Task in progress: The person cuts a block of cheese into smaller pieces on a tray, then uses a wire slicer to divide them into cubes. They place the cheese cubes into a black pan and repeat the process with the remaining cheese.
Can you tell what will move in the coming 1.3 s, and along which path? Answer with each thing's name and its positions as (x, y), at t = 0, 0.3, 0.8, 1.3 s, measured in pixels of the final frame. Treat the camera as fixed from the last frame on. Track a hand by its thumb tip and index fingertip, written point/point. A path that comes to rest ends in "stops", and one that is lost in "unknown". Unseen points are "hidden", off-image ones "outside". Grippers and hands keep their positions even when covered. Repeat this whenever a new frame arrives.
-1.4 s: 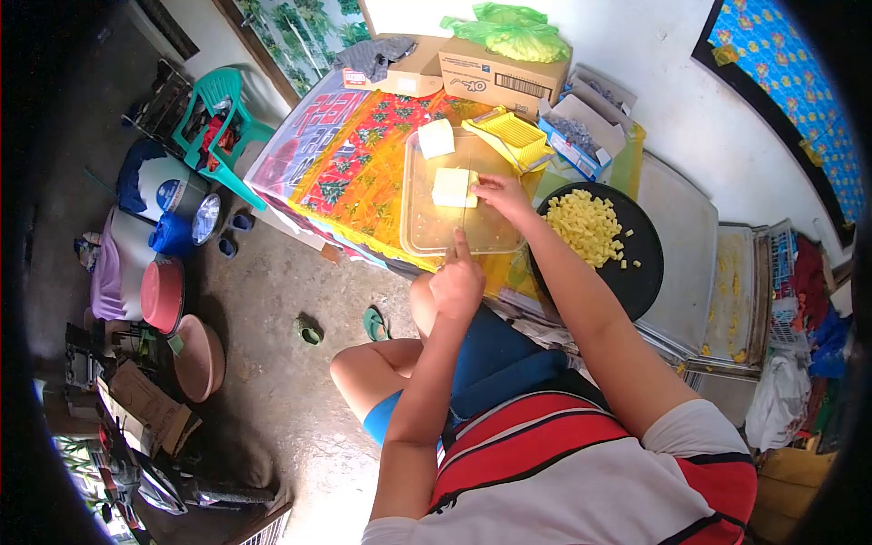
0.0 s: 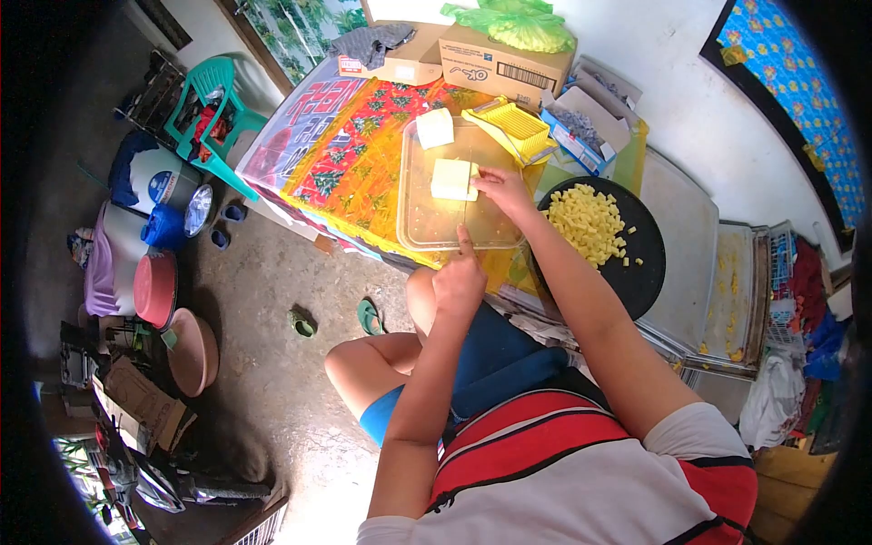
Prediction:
right hand: (471, 181)/(475, 172) (472, 180)/(475, 171) (469, 153)/(480, 148) (468, 154)/(470, 153)

